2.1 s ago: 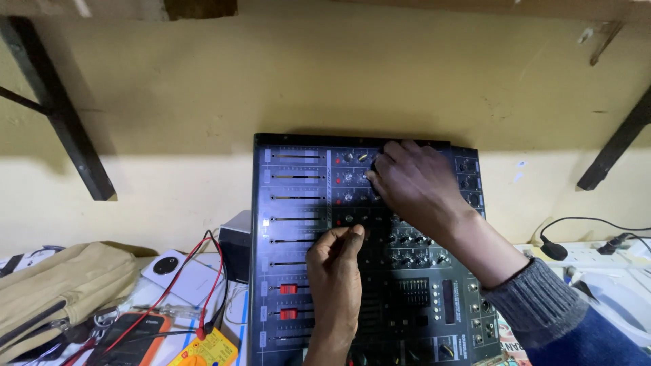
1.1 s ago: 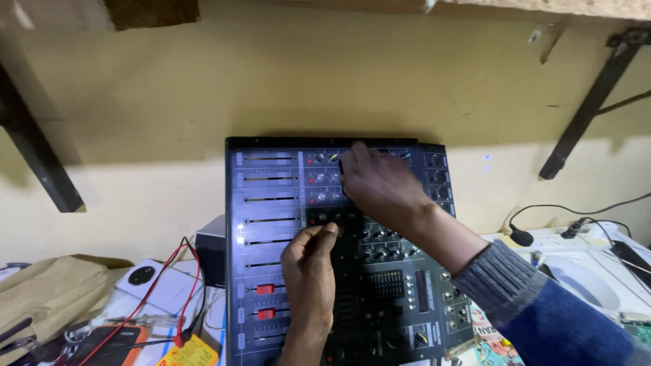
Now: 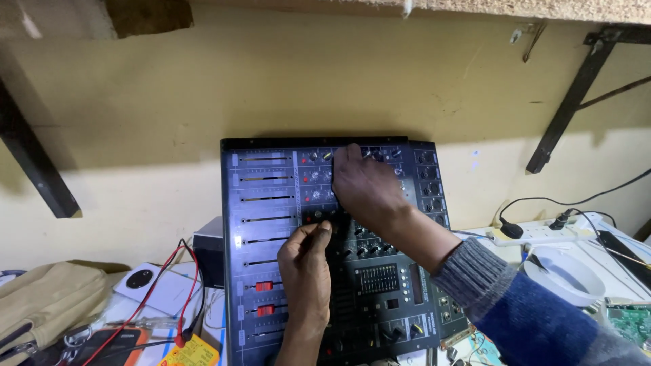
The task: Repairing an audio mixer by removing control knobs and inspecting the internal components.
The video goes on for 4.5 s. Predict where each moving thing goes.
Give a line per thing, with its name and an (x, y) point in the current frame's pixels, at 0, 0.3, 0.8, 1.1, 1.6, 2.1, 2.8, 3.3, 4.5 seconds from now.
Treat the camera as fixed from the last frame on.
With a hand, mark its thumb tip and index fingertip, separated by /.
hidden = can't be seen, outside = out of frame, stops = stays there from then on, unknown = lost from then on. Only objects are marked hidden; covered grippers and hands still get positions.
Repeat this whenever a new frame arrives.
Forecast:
left hand: (328, 225)/(334, 224) (328, 224)/(334, 223) (327, 227)/(336, 224) (328, 223)/(332, 222) (328, 225)/(334, 223) (330, 225)/(336, 224) (334, 225)/(336, 226) (354, 224)/(354, 229) (344, 240)/(346, 238)
right hand: (346, 171)/(346, 170) (339, 178)/(342, 168) (342, 172)/(350, 170) (334, 168)/(345, 164) (333, 171)/(346, 174) (335, 171)/(343, 163) (337, 182)/(347, 171) (348, 181)/(351, 174) (343, 181)/(343, 166)

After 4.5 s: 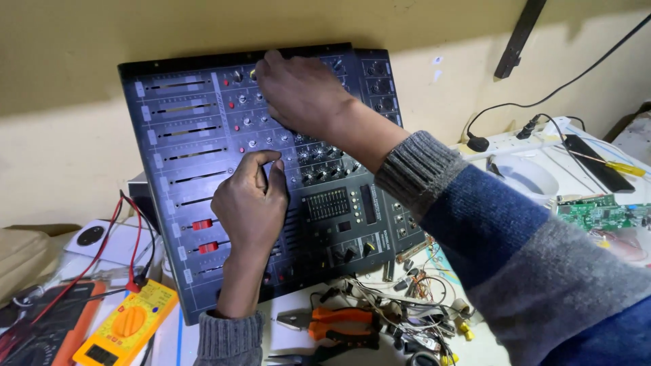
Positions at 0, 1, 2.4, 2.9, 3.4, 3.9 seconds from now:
small black knob: hidden hidden (459, 258) (441, 247) (447, 249) (483, 209)
left hand: (276, 164)/(278, 162) (270, 172)/(277, 163) (424, 265)/(408, 274) (446, 278)/(448, 279) (434, 254)/(443, 251) (433, 265)/(446, 273)
right hand: (274, 100)/(270, 82) (309, 120)/(300, 101) (465, 249)/(463, 254) (443, 257)/(443, 257) (440, 262)/(433, 260) (487, 204)/(488, 198)

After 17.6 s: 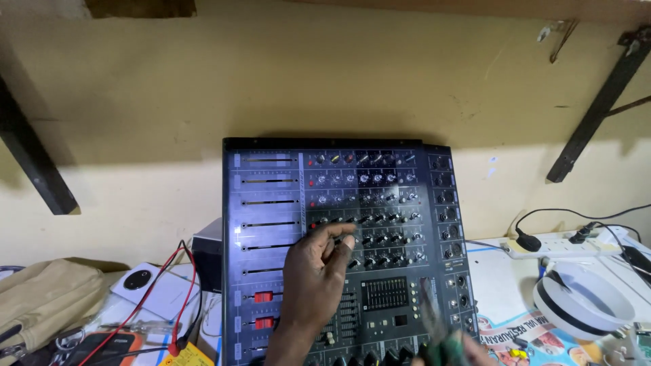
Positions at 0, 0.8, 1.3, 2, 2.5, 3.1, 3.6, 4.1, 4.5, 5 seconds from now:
green-handled needle-nose pliers: (439, 339) (401, 205) (403, 200) (384, 213) (421, 191) (410, 175) (405, 177) (405, 173) (406, 175) (401, 195)
right hand: (428, 354)/(433, 347) (422, 205)/(410, 221) (420, 198)/(416, 221) (398, 219)/(401, 229) (429, 209)/(408, 222) (424, 190)/(432, 178) (424, 187)/(428, 178) (437, 177)/(424, 170) (443, 174)/(428, 172) (422, 231)/(420, 204)

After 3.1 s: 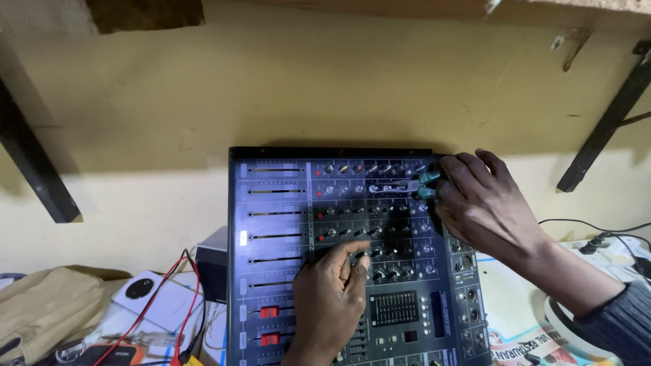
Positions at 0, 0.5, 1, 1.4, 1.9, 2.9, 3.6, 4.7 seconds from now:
green-handled needle-nose pliers: (422, 185) (417, 187) (417, 182) (418, 184) (412, 205) (405, 195) (394, 212) (402, 198)
right hand: (436, 201)/(445, 188) (436, 197)/(441, 188) (450, 187)/(436, 179) (456, 185)/(441, 182) (434, 243)/(432, 214) (449, 209)/(433, 203) (414, 251)/(413, 212) (440, 212)/(419, 197)

